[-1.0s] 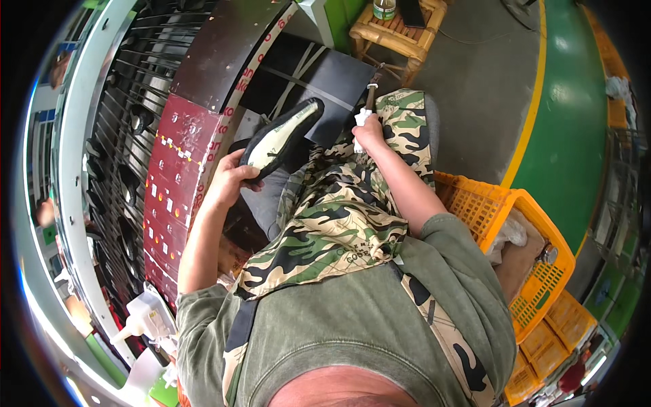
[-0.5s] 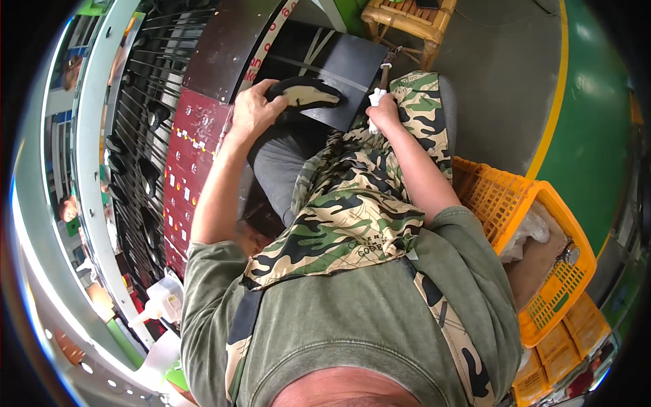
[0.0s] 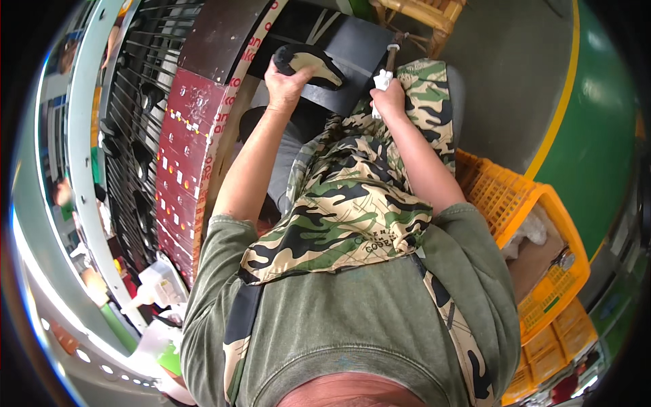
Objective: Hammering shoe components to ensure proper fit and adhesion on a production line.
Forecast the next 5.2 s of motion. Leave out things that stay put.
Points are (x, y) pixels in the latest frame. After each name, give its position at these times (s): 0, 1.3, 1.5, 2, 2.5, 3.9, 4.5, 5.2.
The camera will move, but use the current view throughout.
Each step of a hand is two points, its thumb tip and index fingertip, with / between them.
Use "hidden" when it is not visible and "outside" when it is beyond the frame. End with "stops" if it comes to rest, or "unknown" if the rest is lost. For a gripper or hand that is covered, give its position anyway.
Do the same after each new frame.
black shoe with pale insole: (308, 66) (329, 53) (328, 53) (330, 52) (332, 51) (343, 114) stops
hammer with white-wrapped handle: (389, 66) (375, 22) (361, 12) (348, 36) (349, 31) (343, 61) (360, 18) (343, 27)
left hand: (315, 67)/(300, 53) (334, 55)/(327, 35) (333, 55)/(326, 37) (333, 54)/(325, 35) (334, 54)/(327, 34) (338, 109)/(351, 113) stops
right hand: (374, 89)/(382, 84) (371, 71)/(375, 45) (379, 66)/(375, 32) (378, 77)/(375, 50) (375, 73)/(372, 48) (353, 86)/(357, 73) (355, 67)/(362, 47) (351, 61)/(355, 47)

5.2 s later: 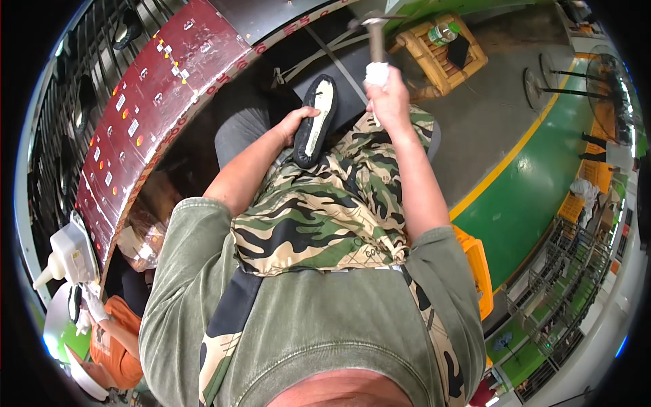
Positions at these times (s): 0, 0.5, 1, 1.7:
hammer with white-wrapped handle: (377, 53) (391, 53) (347, 91) (350, 81)
right hand: (367, 85)/(374, 74) (365, 86)/(378, 74) (354, 112)/(359, 99) (352, 107)/(360, 96)

